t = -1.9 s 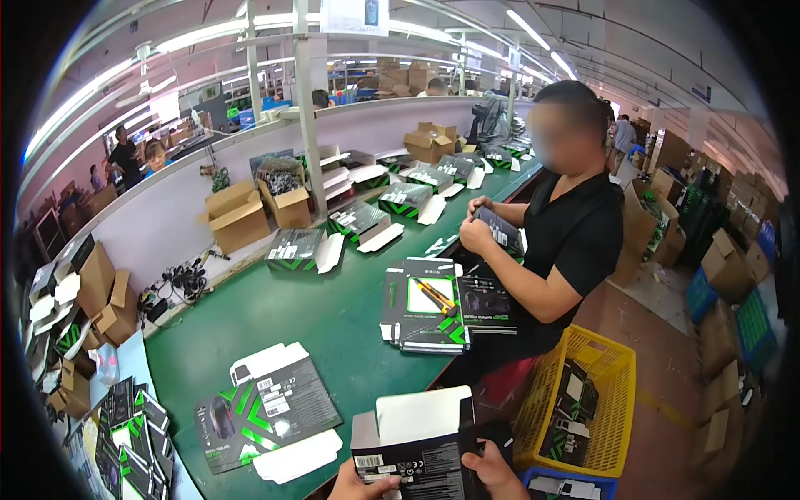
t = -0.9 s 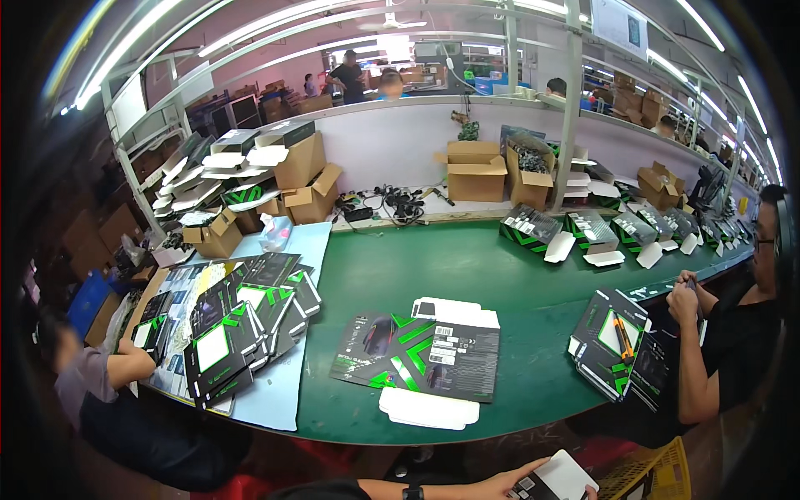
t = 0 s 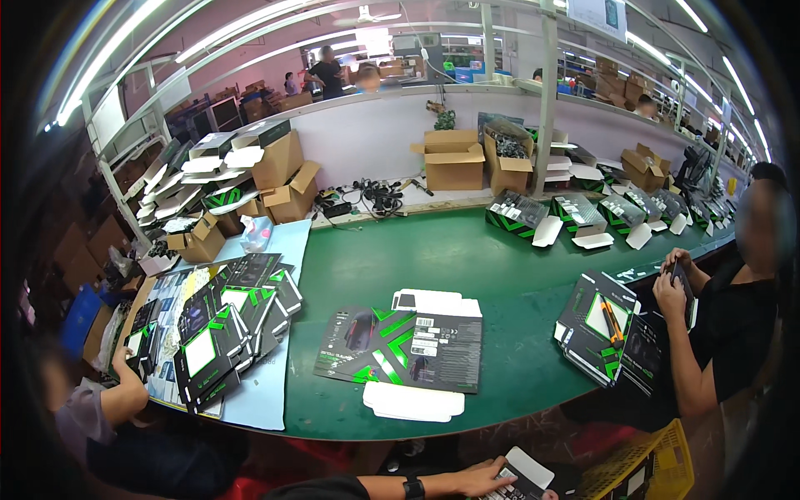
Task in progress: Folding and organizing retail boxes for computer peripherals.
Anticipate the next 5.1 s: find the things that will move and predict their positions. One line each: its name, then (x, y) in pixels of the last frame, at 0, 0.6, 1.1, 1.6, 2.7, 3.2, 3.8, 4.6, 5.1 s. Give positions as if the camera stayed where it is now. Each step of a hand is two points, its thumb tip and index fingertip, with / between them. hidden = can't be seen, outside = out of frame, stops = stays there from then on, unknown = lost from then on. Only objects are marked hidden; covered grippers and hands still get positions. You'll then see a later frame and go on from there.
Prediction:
black and green mouse box: (520, 479) (513, 489) (521, 490) (514, 492) (510, 494) (530, 474) (515, 234) stops
black and green mouse box: (402, 351) (402, 351) (402, 351) (402, 351) (402, 351) (402, 351) (410, 348) (450, 363) (477, 458)
left hand: (510, 482)/(503, 462) (513, 466)/(523, 448) (521, 464)/(525, 455) (512, 463)/(516, 469) (508, 473)/(508, 462) (496, 483)/(502, 438) (412, 353)/(374, 310) (447, 345)/(428, 318) (507, 465)/(501, 442)
right hand: (545, 494)/(544, 489) (551, 492)/(560, 487) (550, 487)/(548, 485) (548, 486)/(541, 484) (532, 494)/(531, 491) (576, 499)/(566, 492) (536, 499)/(531, 496) (532, 494)/(526, 495) (544, 453)/(555, 447)

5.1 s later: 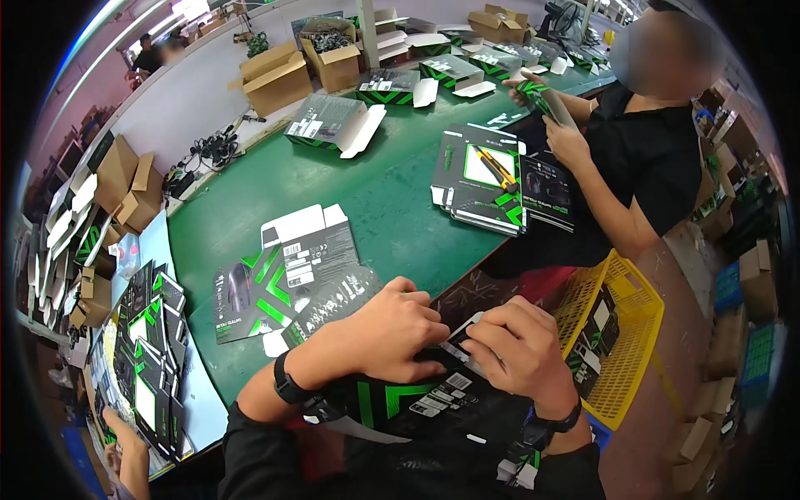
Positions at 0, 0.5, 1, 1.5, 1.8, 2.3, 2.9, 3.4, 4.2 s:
black and green mouse box: (400, 375) (404, 373) (428, 308) (386, 325) (389, 332) (384, 331) (364, 327) stops
left hand: (441, 368)/(420, 344) (441, 376)/(428, 353) (380, 270)/(392, 271) (444, 354)/(441, 366) (447, 361)/(440, 370) (445, 363)/(437, 369) stops
right hand: (472, 342)/(479, 333) (467, 356)/(479, 351) (582, 303)/(589, 302) (529, 247)/(542, 245) (519, 256)/(536, 254) (493, 291)/(516, 293) (504, 279)/(515, 278) (508, 282)/(517, 282) (486, 298)/(503, 302)

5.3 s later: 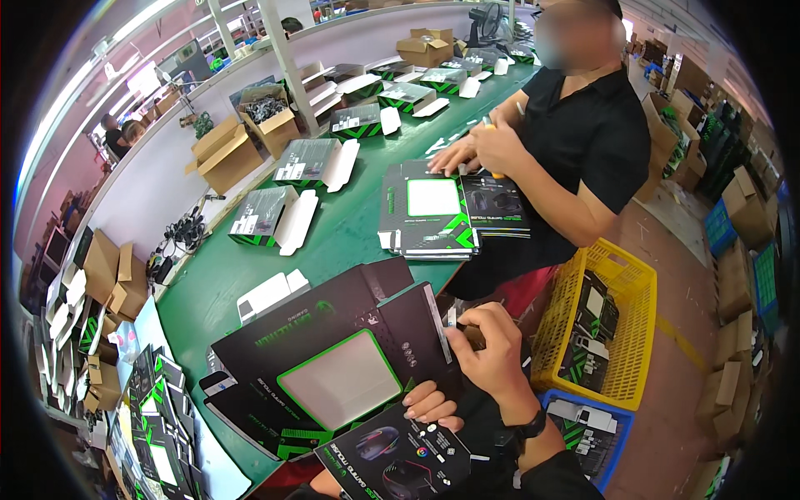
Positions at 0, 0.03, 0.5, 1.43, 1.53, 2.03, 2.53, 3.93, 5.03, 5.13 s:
black and green mouse box: (338, 375) (338, 375) (340, 373) (355, 393) (368, 403) (463, 357) (432, 378) (440, 407) (429, 420) (429, 421)
left hand: (414, 399)/(405, 403) (415, 398)/(406, 403) (414, 396)/(407, 401) (361, 372)/(337, 372) (383, 385)/(361, 379) (465, 418)/(437, 349) (414, 401)/(411, 373) (416, 381)/(417, 381) (410, 394)/(415, 391) (413, 395)/(414, 392)
right hand: (451, 325)/(466, 320) (451, 326)/(467, 321) (444, 337)/(457, 338) (421, 373)/(434, 344) (410, 388)/(421, 354) (422, 408)/(448, 390) (483, 387)/(468, 368) (472, 383)/(472, 381) (461, 384)/(457, 382) (462, 383)/(457, 383)

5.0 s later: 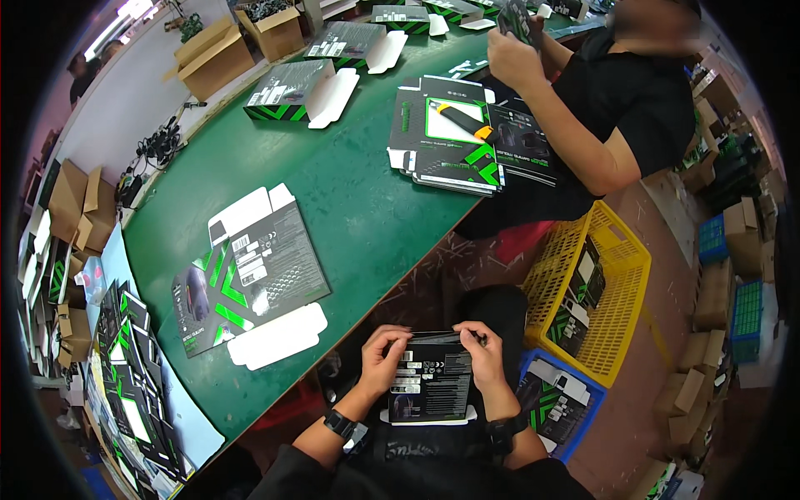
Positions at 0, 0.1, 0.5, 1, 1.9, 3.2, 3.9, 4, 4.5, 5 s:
black and green mouse box: (430, 377) (431, 378) (432, 383) (428, 378) (255, 170) (226, 101) stops
black and green mouse box: (250, 278) (250, 278) (250, 278) (250, 278) (250, 278) (367, 370) (368, 381) (369, 386) (420, 328) (399, 276)
left hand: (404, 340)/(409, 337) (407, 341)/(408, 337) (413, 348)/(408, 345) (410, 347)/(394, 323) (206, 209)/(186, 212) (392, 358)/(388, 352) (399, 356)/(392, 347) (401, 359)/(393, 350) (366, 271)/(365, 272) (411, 318)/(416, 325)
right hand: (460, 333)/(455, 330) (461, 333)/(455, 331) (455, 349)/(455, 343) (451, 344)/(455, 332) (506, 328)/(498, 334) (452, 345)/(451, 344) (450, 346)/(453, 349) (448, 350)/(453, 351) (478, 363)/(490, 368) (538, 228)/(548, 233)

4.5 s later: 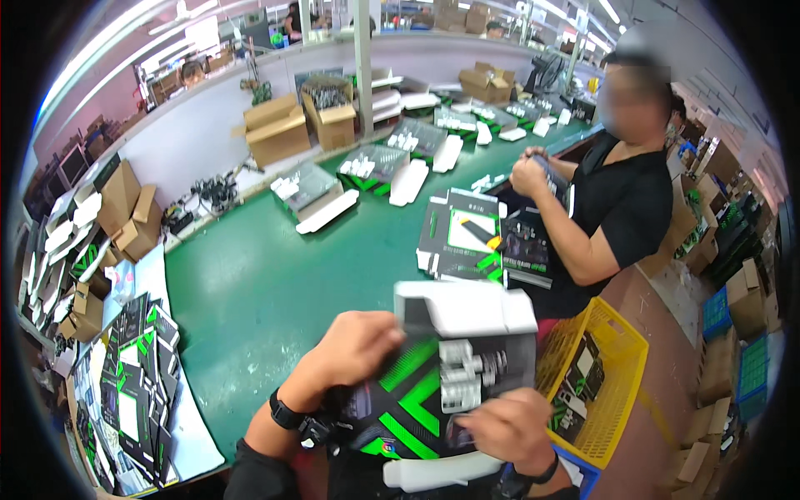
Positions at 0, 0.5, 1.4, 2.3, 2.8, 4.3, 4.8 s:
black and green mouse box: (431, 381) (418, 349) (392, 368) (364, 354) (360, 354) (430, 405) (443, 379)
left hand: (394, 341)/(391, 343) (419, 391)/(422, 397) (427, 415)/(419, 425) (405, 416)/(413, 423) (405, 415)/(401, 426) (394, 405)/(386, 395) (462, 428)/(431, 376)
right hand: (472, 415)/(481, 417) (525, 318)/(533, 321) (498, 311)/(510, 313) (481, 346)/(492, 349) (478, 344)/(489, 346) (429, 405)/(445, 391) (443, 410)/(470, 415)

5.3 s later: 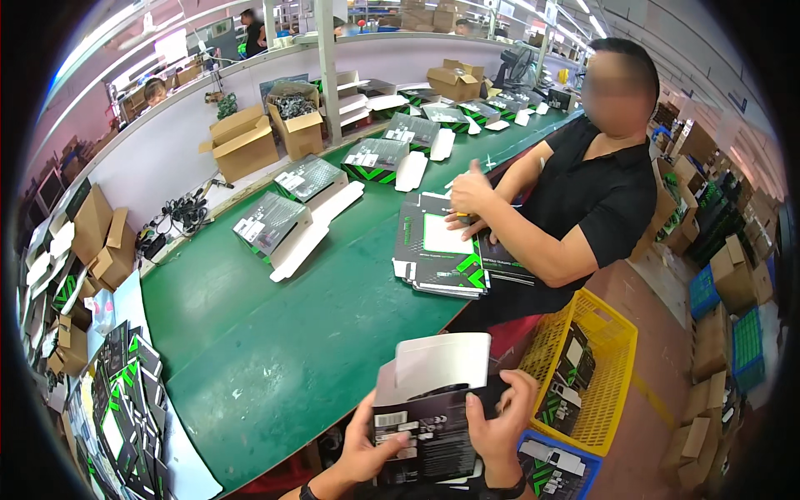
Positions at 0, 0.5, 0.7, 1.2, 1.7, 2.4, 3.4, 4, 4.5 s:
black and green mouse box: (428, 415) (422, 433) (418, 436) (410, 432) (417, 445) (409, 457) (409, 456) (408, 458) (415, 456)
left hand: (407, 436)/(390, 387) (397, 436)/(390, 401) (392, 438)/(390, 408) (377, 433)/(373, 400) (389, 423)/(388, 426) (394, 422)/(384, 401) (392, 432)/(389, 424) (392, 433)/(388, 427) (408, 461)/(368, 414)
right hand: (474, 395)/(504, 374) (468, 430)/(444, 423) (464, 437)/(440, 431) (439, 423)/(463, 387) (448, 422)/(453, 423) (439, 417)/(440, 414) (441, 424)/(435, 423) (431, 430)/(432, 426) (482, 420)/(467, 420)

